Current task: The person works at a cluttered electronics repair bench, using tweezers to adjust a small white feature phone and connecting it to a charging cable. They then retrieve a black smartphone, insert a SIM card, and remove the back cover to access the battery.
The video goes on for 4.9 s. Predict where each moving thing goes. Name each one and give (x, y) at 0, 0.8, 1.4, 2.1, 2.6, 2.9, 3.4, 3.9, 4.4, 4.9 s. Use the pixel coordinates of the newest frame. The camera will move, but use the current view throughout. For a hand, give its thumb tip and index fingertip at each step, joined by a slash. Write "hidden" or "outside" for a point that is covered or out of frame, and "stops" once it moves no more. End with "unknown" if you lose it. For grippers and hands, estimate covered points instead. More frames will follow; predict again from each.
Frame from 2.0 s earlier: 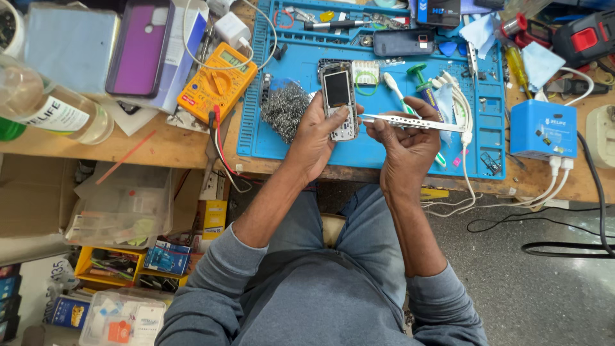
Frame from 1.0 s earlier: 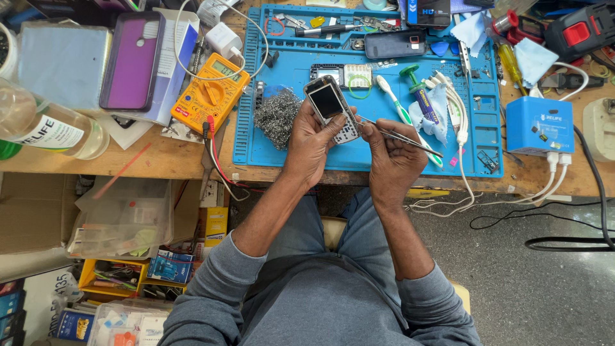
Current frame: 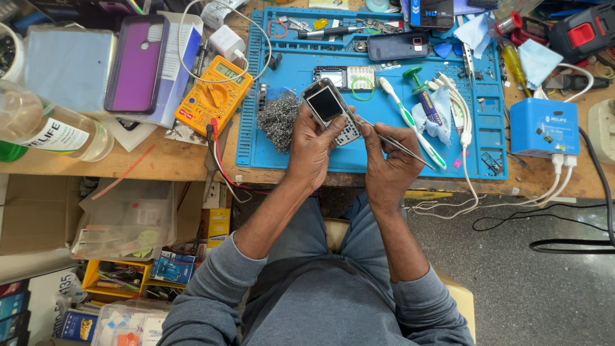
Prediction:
small white feature phone: (331, 111) (330, 112) (330, 112) (330, 112) (329, 111) (329, 111) (341, 109) (309, 167) (330, 216) (339, 184)
perforated metal tweezers: (397, 144) (398, 145) (395, 145) (397, 145) (393, 146) (395, 146) (400, 124) (404, 102) stops
white multi-head charging cable: (463, 115) (463, 115) (463, 115) (463, 115) (463, 115) (463, 115) (463, 115) (463, 115) (463, 115) (449, 109)
left hand: (344, 119)/(335, 97) (344, 119)/(334, 98) (343, 120)/(334, 96) (342, 118)/(332, 98) (341, 119)/(333, 98) (341, 119)/(331, 99) (350, 124)/(347, 101) (311, 179)/(317, 167) (333, 226)/(339, 209) (343, 194)/(346, 163)
right hand: (367, 131)/(377, 130) (368, 130)/(377, 131) (363, 129)/(373, 129) (366, 128)/(375, 129) (363, 129)/(372, 130) (365, 130)/(373, 130) (393, 121)/(400, 117) (482, 232)/(479, 237) (419, 237)/(418, 235) (443, 82)/(444, 78)

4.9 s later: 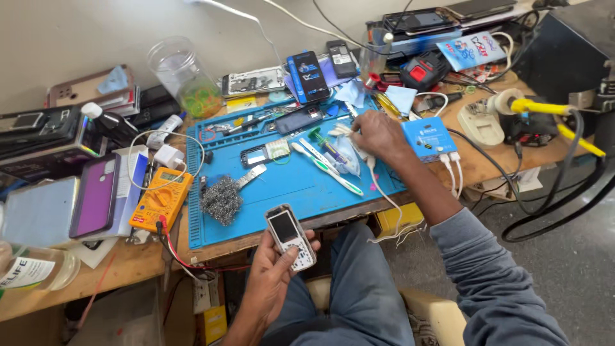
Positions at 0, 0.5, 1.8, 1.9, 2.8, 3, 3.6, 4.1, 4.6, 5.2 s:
small white feature phone: (290, 237) (279, 208) (298, 188) (298, 189) (286, 202) (281, 205) (285, 207) (277, 200) (285, 202) (279, 202)
white multi-head charging cable: (361, 149) (401, 159) (339, 222) (340, 222) (330, 229) (320, 233) (313, 239) (344, 230) (330, 235) (333, 239)
left hand: (295, 245)/(292, 218) (285, 214)/(283, 194) (297, 189)/(304, 182) (297, 190)/(304, 183) (299, 208)/(301, 197) (291, 215)/(291, 195) (289, 219)/(297, 200) (280, 210)/(284, 198) (282, 208)/(287, 196) (288, 210)/(285, 198)
right hand: (354, 131)/(354, 128) (400, 141)/(395, 130) (329, 211)/(330, 195) (329, 212)/(330, 195) (310, 223)/(317, 202) (302, 224)/(309, 205) (297, 232)/(305, 220) (329, 221)/(331, 201) (314, 226)/(314, 207) (319, 230)/(320, 214)

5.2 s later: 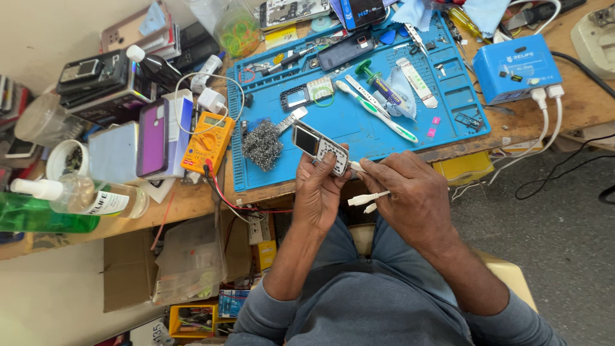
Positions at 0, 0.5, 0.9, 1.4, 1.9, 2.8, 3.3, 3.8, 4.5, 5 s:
small white feature phone: (320, 148) (325, 149) (330, 151) (348, 132) (357, 129) (366, 128) (358, 127) stops
white multi-head charging cable: (375, 190) (384, 192) (387, 193) (374, 193) (370, 197) (377, 196) (386, 194) (379, 193) (369, 195) (368, 195)
left hand: (329, 156)/(327, 144) (340, 158)/(333, 146) (349, 162)/(339, 148) (355, 146)/(355, 131) (365, 141)/(360, 125) (374, 136)/(368, 121) (360, 136)/(362, 120) (357, 161)/(360, 150) (356, 159)/(354, 156) (357, 158)/(354, 155)
right hand: (362, 180)/(364, 163) (368, 179)/(373, 164) (372, 179)/(376, 165) (379, 199)/(376, 160) (379, 168)/(369, 157) (389, 161)/(372, 156) (382, 152)/(373, 147) (375, 152)/(371, 145) (369, 158)/(366, 151) (368, 159)/(364, 151)

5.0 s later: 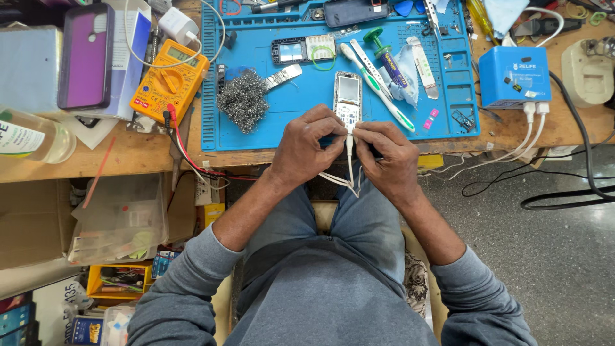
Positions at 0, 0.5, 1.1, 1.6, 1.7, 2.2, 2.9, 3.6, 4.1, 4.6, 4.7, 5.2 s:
small white feature phone: (348, 102) (346, 98) (354, 117) (372, 129) (375, 128) (376, 129) (382, 127) (384, 128) (374, 137) (376, 138) (372, 141) (370, 146)
white multi-head charging cable: (349, 177) (347, 169) (344, 179) (355, 187) (359, 188) (362, 190) (360, 184) (363, 185) (360, 190) (363, 192) (363, 195) (365, 198)
left hand: (345, 135)/(343, 132) (331, 121)/(324, 107) (344, 135)/(346, 123) (358, 145)/(359, 139) (365, 145)/(365, 138) (370, 146)/(372, 138) (375, 142)/(375, 130) (377, 144)/(378, 130) (375, 128)/(374, 122) (376, 127)/(377, 120) (380, 124)/(381, 117) (376, 115)/(379, 112)
right hand: (356, 139)/(355, 129) (357, 130)/(356, 123) (353, 145)/(354, 128) (364, 157)/(367, 139) (372, 158)/(372, 137) (384, 152)/(378, 140) (385, 139)/(405, 99) (398, 122)/(412, 104) (384, 130)/(385, 123) (381, 143)/(383, 131) (378, 146)/(381, 134) (368, 158)/(371, 146)

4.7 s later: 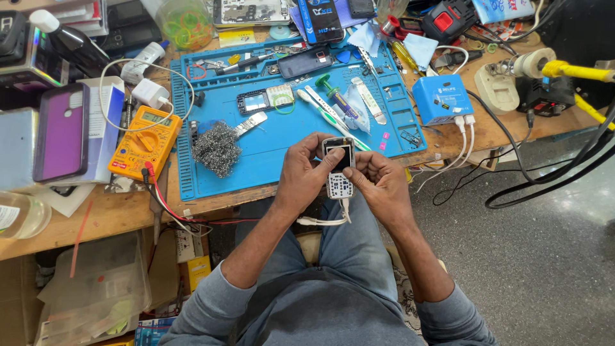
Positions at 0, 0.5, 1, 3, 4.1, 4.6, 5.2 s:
small white feature phone: (338, 167) (337, 172) (324, 184) hidden (386, 57) stops
white multi-head charging cable: (341, 218) (344, 221) (341, 235) hidden (406, 113) stops
steel wool ball: (216, 149) (216, 149) (216, 149) (216, 149) (220, 147) (211, 114) (209, 124)
left hand: (342, 152)/(342, 146) (337, 145)/(339, 142) (323, 155)/(319, 151) (315, 164)/(308, 136) (238, 169)/(224, 135) (237, 133)/(219, 100) (253, 180)/(246, 157)
right hand: (346, 171)/(346, 160) (339, 184)/(340, 173) (325, 197)/(325, 185) outside (369, 134)/(372, 126) (376, 132)/(380, 127) (352, 142)/(356, 122)

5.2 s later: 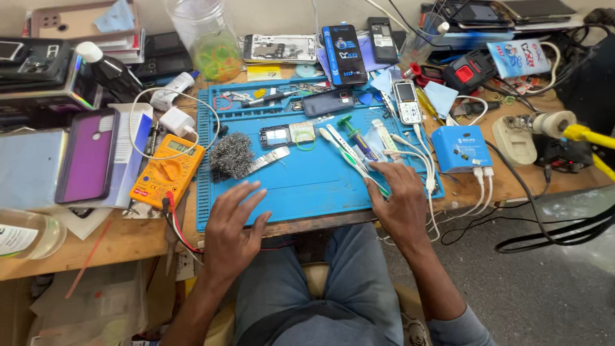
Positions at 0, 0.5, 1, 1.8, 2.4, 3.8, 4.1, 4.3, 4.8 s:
steel wool ball: (232, 156) (236, 146) (226, 151) (225, 139) hidden hidden hidden hidden hidden
white and green toothbrush: (355, 162) (367, 124) (362, 167) (364, 128) (351, 138) (306, 196) hidden hidden hidden
purple syringe with green plunger: (358, 140) (358, 140) (358, 140) (369, 114) (379, 125) (379, 125) hidden hidden hidden
left hand: (269, 213)/(264, 190) (243, 165)/(254, 150) (261, 200)/(261, 175) (264, 173)/(268, 151) (240, 139)/(249, 131) (231, 265)/(233, 249) unknown
right hand: (368, 181)/(374, 162) (377, 150)/(363, 135) (369, 260)/(368, 245) (374, 148)/(369, 125) (356, 172)/(359, 151) outside outside outside outside

